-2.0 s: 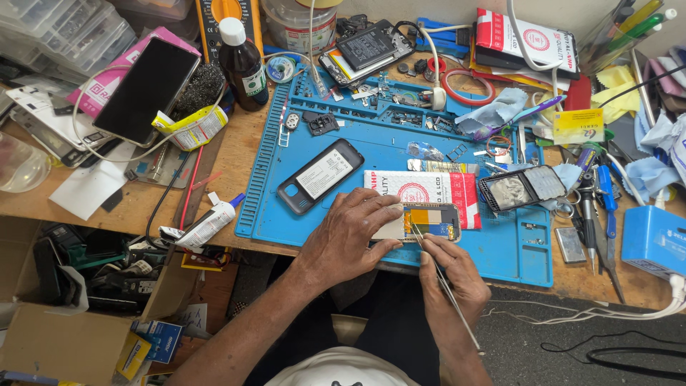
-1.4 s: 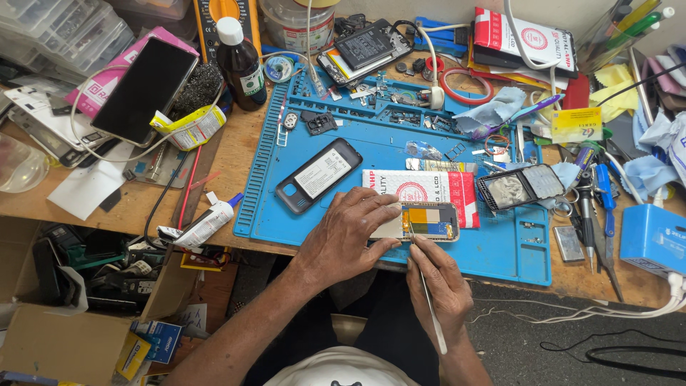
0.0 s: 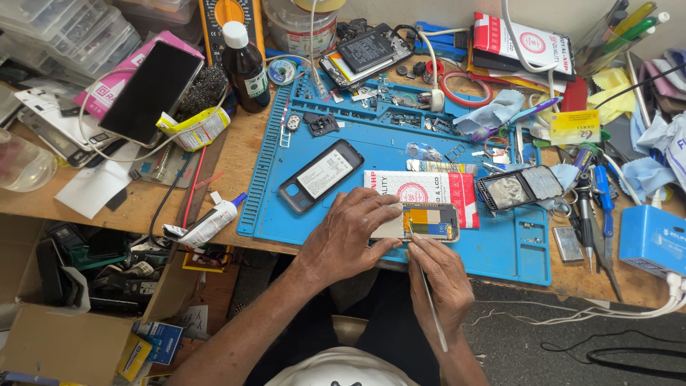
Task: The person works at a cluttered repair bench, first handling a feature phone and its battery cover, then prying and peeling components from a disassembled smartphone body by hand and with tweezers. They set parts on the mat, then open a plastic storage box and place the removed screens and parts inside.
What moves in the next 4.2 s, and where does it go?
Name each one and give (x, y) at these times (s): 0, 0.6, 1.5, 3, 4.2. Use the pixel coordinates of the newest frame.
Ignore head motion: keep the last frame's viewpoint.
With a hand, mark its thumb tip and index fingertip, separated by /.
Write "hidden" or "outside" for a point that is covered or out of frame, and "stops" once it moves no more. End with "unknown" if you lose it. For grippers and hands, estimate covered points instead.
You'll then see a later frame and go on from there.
metal tweezers: (429, 292) (432, 290) (432, 288) (421, 262) (420, 263)
right hand: (408, 256)/(411, 245) (410, 253)/(411, 243) (413, 250)/(415, 240) (419, 221)/(427, 222) (419, 218)/(420, 208)

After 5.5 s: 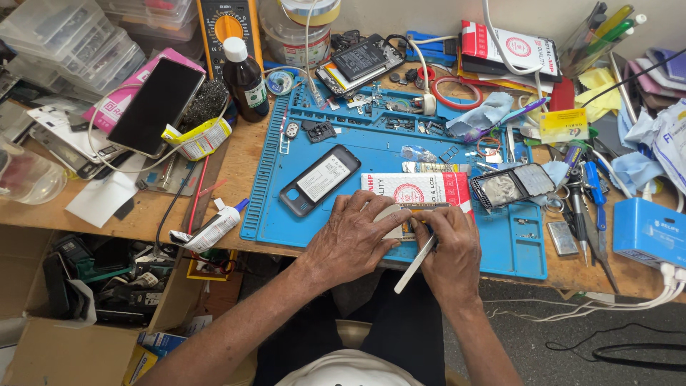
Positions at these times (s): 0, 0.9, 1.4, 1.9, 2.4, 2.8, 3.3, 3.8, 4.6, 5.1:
metal tweezers: (416, 264) (529, 302) (516, 248) (525, 243) stops
black phone cover with white-labelled battery: (320, 180) (320, 180) (320, 180) (320, 180) (320, 180) (320, 180) (320, 180) (320, 180) (320, 180) (303, 193)
white glue tube with blue cap: (214, 228) (214, 228) (214, 228) (214, 228) (214, 228) (214, 228) (214, 228) (214, 228) (229, 183) (353, 108)
clear plastic storage box with hinged lid: hidden hidden hidden hidden hidden hidden hidden (369, 284) (168, 347) (169, 256)
bunch of orange-edged LCD packets: hidden hidden hidden hidden hidden hidden hidden hidden (183, 340) (181, 237)
left hand: (396, 246)/(406, 212) (378, 250)/(383, 198) (377, 246)/(375, 195) (366, 242)/(363, 199) (348, 295)/(347, 271) (347, 239)/(346, 238) (352, 228)/(350, 228) (343, 265)/(343, 262) (168, 325)/(181, 294) (151, 295)/(163, 271)
right hand: (414, 224)/(421, 214) (504, 237)/(507, 223) (535, 251)/(546, 230) (431, 247)/(446, 216) (474, 245)/(467, 233) (462, 297)/(466, 287) (446, 333)/(452, 321) (423, 304)/(426, 285) (260, 178)/(245, 168) (309, 209)/(292, 170)

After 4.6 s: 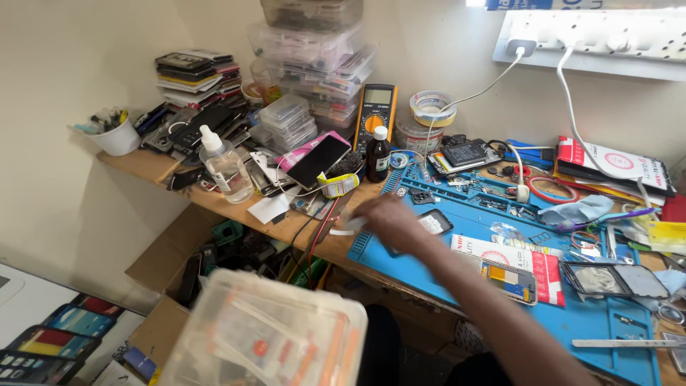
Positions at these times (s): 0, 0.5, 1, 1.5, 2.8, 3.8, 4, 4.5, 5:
black phone cover with white-labelled battery: (427, 227) (403, 243) (448, 217) stops
white glue tube with blue cap: (348, 224) (456, 186) stops
clear plastic storage box with hinged lid: (268, 338) (302, 257) (351, 234) (357, 231) stops
bunch of orange-edged LCD packets: (273, 343) (306, 253) (357, 229) (362, 226) (391, 180) (357, 162) stops
left hand: (266, 328)/(279, 310) (275, 288)/(280, 280) (340, 262)/(328, 266) (308, 294)/(267, 272) (284, 210)/(279, 183) (322, 283)/(318, 262) (369, 268)/(369, 232) (366, 252)/(367, 221) (321, 232)/(327, 216)
right hand: (368, 230)/(358, 220) (402, 263)/(395, 229) (427, 283)/(431, 232) (416, 284)/(407, 266) (392, 174)/(395, 156) (489, 251)/(480, 240) (534, 300)/(534, 285) (526, 309)/(531, 299) (529, 324)/(532, 314)

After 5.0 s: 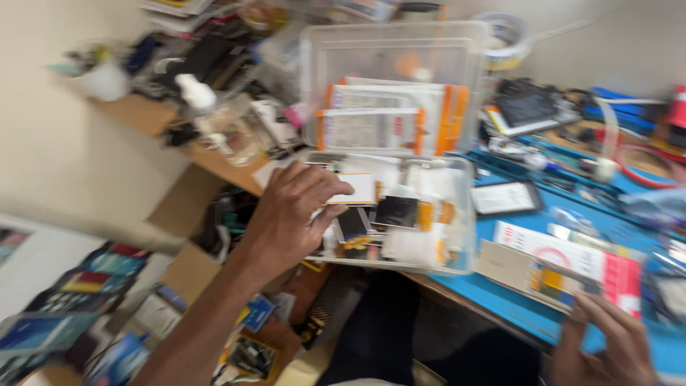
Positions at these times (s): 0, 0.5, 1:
left hand: (340, 211)/(347, 192) (349, 245)/(353, 224) (335, 164)/(338, 163)
right hand: (577, 315)/(585, 306) (568, 303)/(577, 290) (540, 265)/(544, 238)

